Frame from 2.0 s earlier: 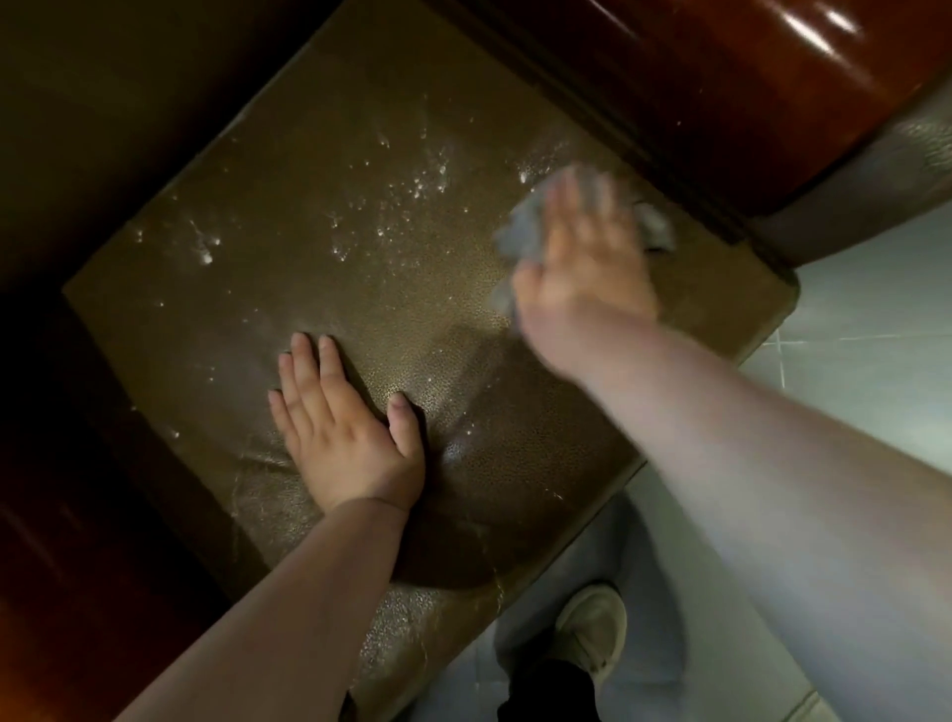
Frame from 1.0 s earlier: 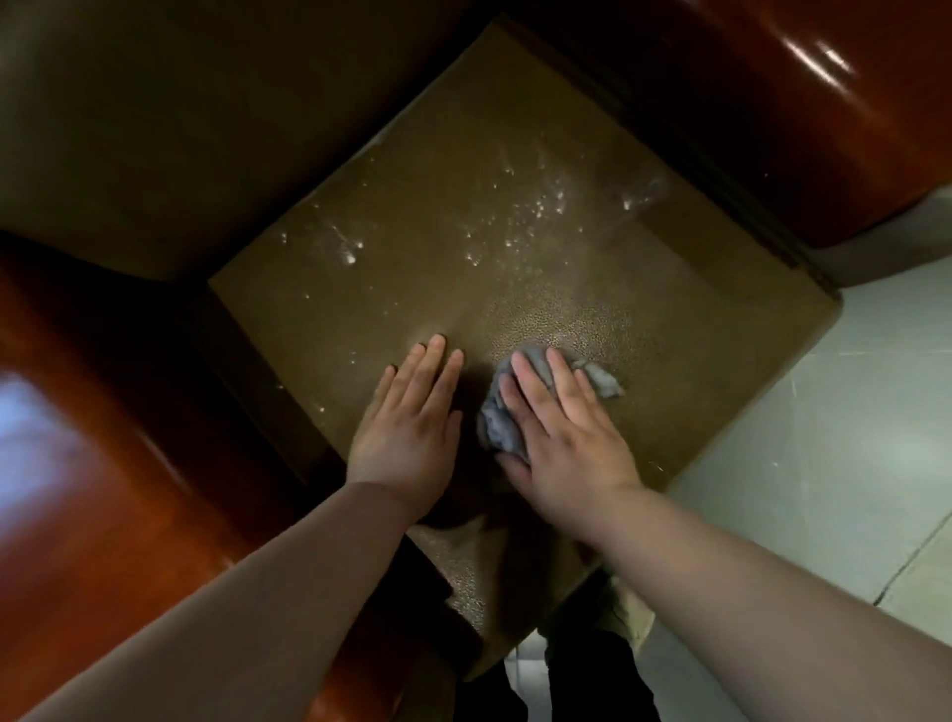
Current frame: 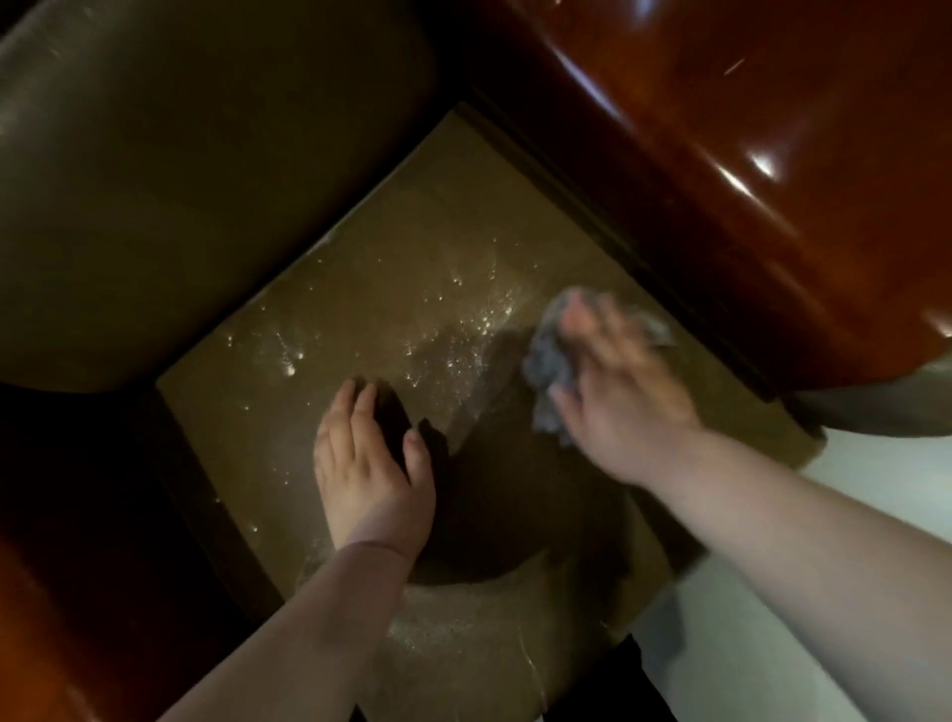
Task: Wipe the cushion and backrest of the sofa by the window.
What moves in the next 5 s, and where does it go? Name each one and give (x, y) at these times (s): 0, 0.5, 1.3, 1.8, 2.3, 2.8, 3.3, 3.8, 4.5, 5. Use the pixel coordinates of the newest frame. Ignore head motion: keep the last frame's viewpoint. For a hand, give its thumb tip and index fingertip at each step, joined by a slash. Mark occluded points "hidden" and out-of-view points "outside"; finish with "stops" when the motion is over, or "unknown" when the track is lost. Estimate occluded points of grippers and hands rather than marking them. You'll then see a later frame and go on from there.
gray cleaning cloth: (580, 354) (576, 309) (511, 250) (466, 187) (436, 157) (405, 189) (383, 220) (294, 305) (404, 278) (477, 317)
left hand: (406, 428)/(360, 387) (369, 365)/(325, 329) (389, 367)/(345, 320) (399, 374)/(346, 323) (403, 376)/(349, 324) (398, 374)/(351, 327) (234, 387)/(180, 374) (232, 416)/(184, 407) (235, 415)/(188, 401) (252, 440)/(206, 417)
right hand: (556, 379)/(575, 313) (546, 331)/(568, 273) (487, 280)/(496, 220) (451, 209)/(468, 151) (417, 174)/(442, 119) (365, 227)/(388, 170) (348, 254)/(361, 207) (268, 353)/(274, 293) (400, 325)/(394, 263) (452, 346)/(468, 290)

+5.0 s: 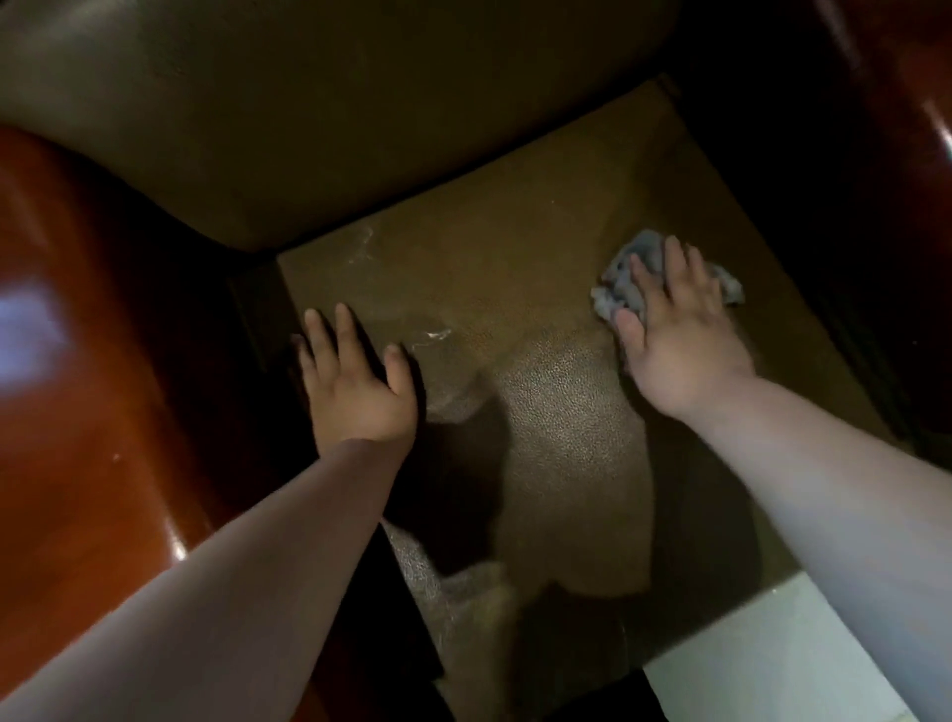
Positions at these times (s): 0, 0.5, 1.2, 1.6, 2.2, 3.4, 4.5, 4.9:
gray cleaning cloth: (654, 280) (529, 270) (370, 443) (366, 375) (347, 366) (307, 271) (341, 375) (346, 361)
left hand: (383, 341)/(334, 306) (389, 372)/(345, 333) (154, 392)/(133, 304) (157, 387)/(134, 298) (124, 375)/(27, 287) (135, 381)/(40, 295) (128, 384)/(35, 298) (129, 383)/(32, 296)
right hand: (626, 300)/(644, 253) (494, 290)/(508, 237) (355, 511)/(337, 459) (331, 436)/(327, 379) (331, 429)/(329, 376) (279, 321)/(266, 261) (341, 442)/(331, 414) (341, 407)/(317, 385)

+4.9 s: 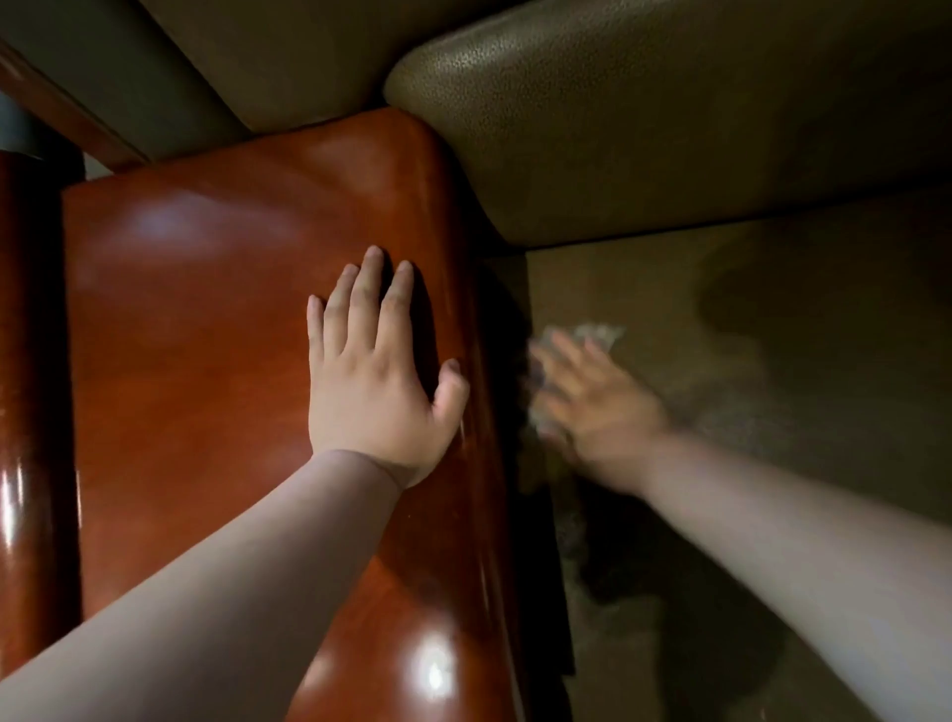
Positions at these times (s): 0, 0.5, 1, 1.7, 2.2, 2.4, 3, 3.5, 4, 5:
gray cleaning cloth: (565, 372) (535, 183) (500, 97) (580, 54) (594, 66) (508, 84) (675, 82) (714, 91) (710, 44) outside
left hand: (447, 359)/(398, 266) (449, 357)/(398, 269) (398, 189)/(376, 131) (375, 194)/(354, 114) (383, 188)/(358, 117) (395, 183)/(363, 126) (405, 186)/(368, 100) (476, 173)/(499, 45) (494, 155)/(501, 63) (501, 137)/(516, 44)
right hand: (553, 414)/(529, 383) (542, 165)/(529, 176) (423, 167)/(478, 82) (547, 41)/(661, 8) (519, 30)/(693, 26) (427, 72)/(601, 65) (686, 29)/(819, 15) (649, 95)/(779, 32) (622, 11)/outside outside

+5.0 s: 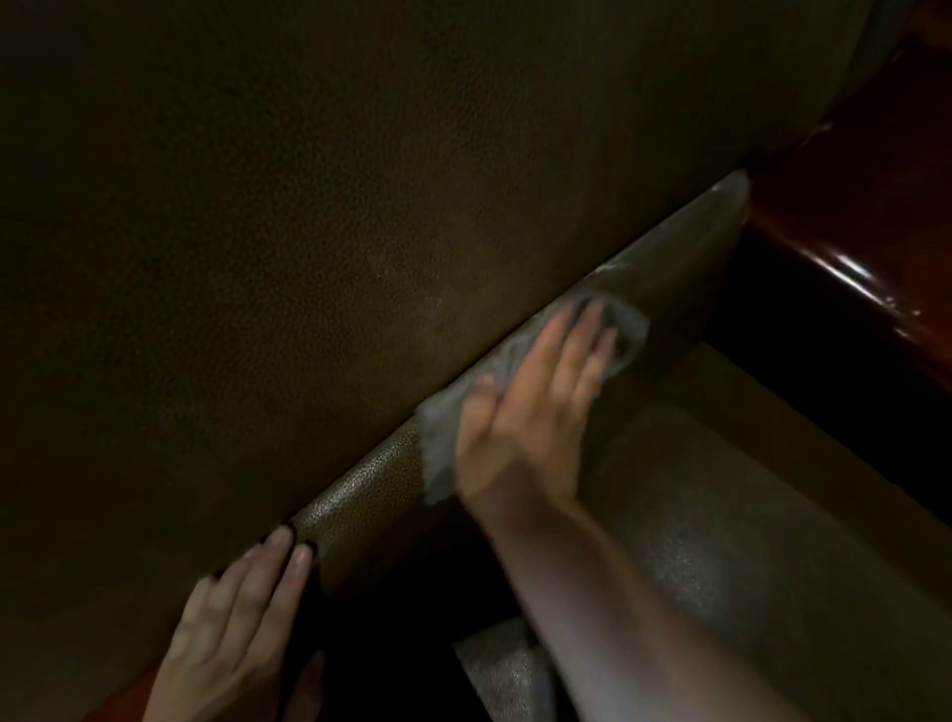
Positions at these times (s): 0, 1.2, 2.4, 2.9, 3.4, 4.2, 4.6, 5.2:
gray cleaning cloth: (524, 380) (504, 421) (681, 249) (639, 319) (658, 342) (589, 421) (613, 408) (571, 463)
left hand: (323, 619)/(299, 532) (328, 641)/(300, 530) (523, 465)/(566, 366) (534, 463)/(559, 369) (539, 460)/(566, 359) (546, 465)/(566, 354) (545, 456)/(578, 357) (537, 449)/(569, 356)
right hand: (494, 375)/(572, 311) (442, 435)/(545, 361) (646, 245)/(693, 199) (622, 303)/(691, 276) (674, 300)/(714, 304) (564, 392)/(643, 377) (607, 379)/(653, 351) (558, 443)/(596, 425)

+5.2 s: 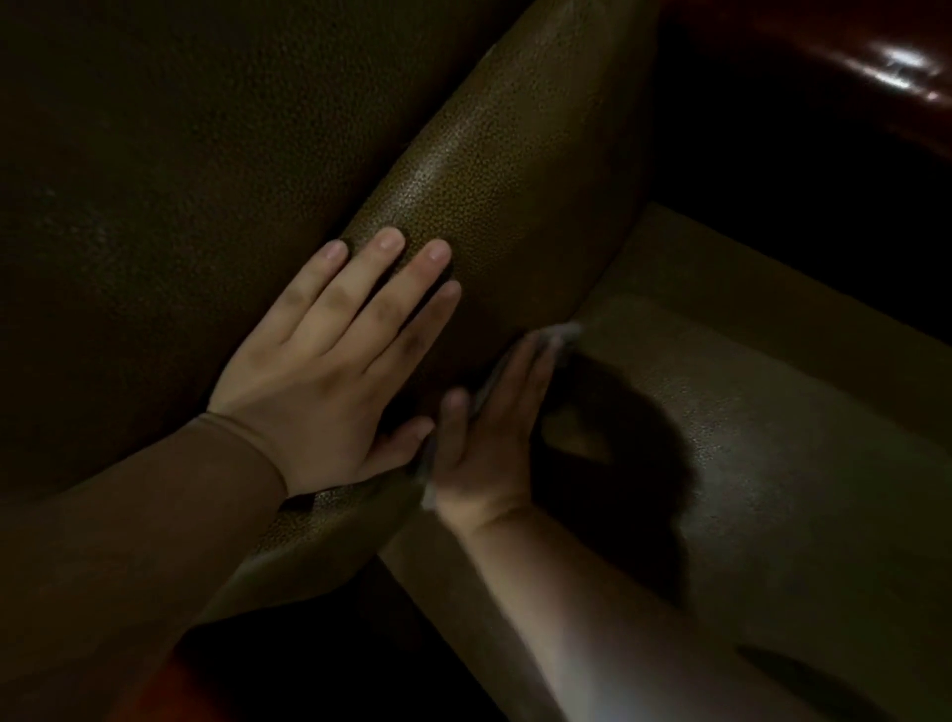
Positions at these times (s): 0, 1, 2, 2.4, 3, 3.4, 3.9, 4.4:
gray cleaning cloth: (498, 395) (342, 530) (318, 510) outside hidden hidden hidden hidden
left hand: (431, 393)/(435, 264) outside outside outside unknown
right hand: (467, 377)/(532, 341) (396, 475)/(447, 490) (263, 518)/(320, 435) outside unknown

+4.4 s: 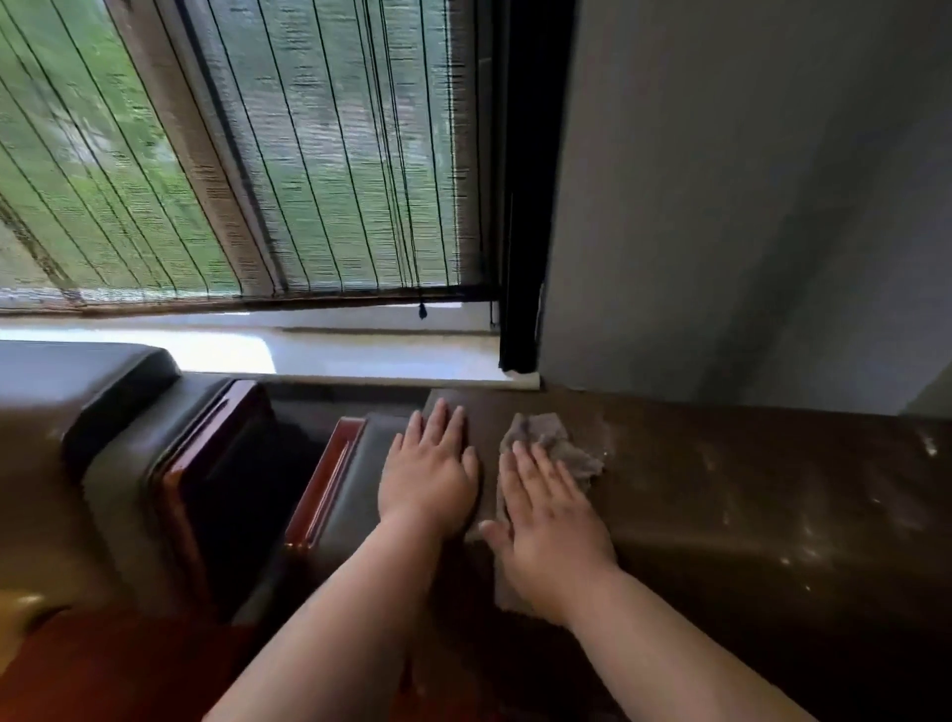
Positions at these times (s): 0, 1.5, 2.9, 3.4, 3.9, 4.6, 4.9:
gray cleaning cloth: (541, 491) (750, 478) (936, 519) outside (928, 499) outside outside
left hand: (471, 441)/(458, 402) (635, 433)/(605, 397) (643, 446)/(614, 405) (804, 486)/(763, 437) stops
right hand: (486, 510)/(508, 446) (717, 443)/(721, 406) (896, 492)/(885, 454) outside/(949, 451) (895, 484)/(864, 431) outside outside

